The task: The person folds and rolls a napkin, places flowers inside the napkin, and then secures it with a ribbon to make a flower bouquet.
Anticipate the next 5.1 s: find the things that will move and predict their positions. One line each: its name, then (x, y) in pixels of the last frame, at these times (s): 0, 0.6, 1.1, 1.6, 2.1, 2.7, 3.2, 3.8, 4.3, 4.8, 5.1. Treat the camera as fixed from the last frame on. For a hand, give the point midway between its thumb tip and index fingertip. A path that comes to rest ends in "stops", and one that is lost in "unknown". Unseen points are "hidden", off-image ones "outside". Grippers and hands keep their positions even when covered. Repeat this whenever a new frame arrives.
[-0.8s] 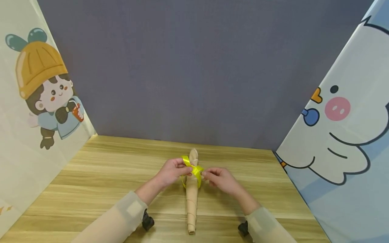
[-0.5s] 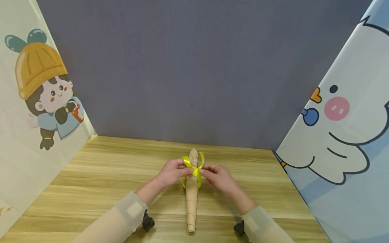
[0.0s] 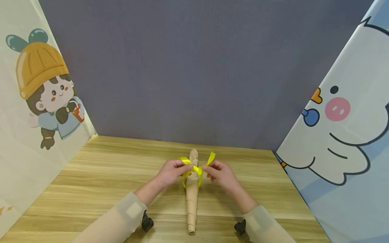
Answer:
yellow ribbon: (196, 169) (195, 168) (195, 172) (194, 178) (193, 181) stops
left hand: (194, 168) (191, 165) (185, 170) (176, 175) (172, 177) (170, 179) (168, 178) (167, 180) (164, 182) (172, 177) (182, 178)
right hand: (205, 170) (207, 168) (212, 169) (222, 174) (227, 177) (230, 179) (231, 180) (232, 183) (236, 180) (234, 172) (209, 178)

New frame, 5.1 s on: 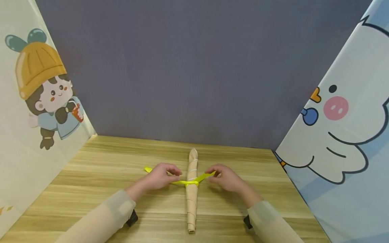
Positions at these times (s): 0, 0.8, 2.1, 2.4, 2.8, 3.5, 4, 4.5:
left hand: (182, 178) (186, 184) (181, 184) (180, 185) (178, 186) (178, 187) (181, 188) unknown
right hand: (209, 178) (200, 184) (207, 185) (208, 185) stops

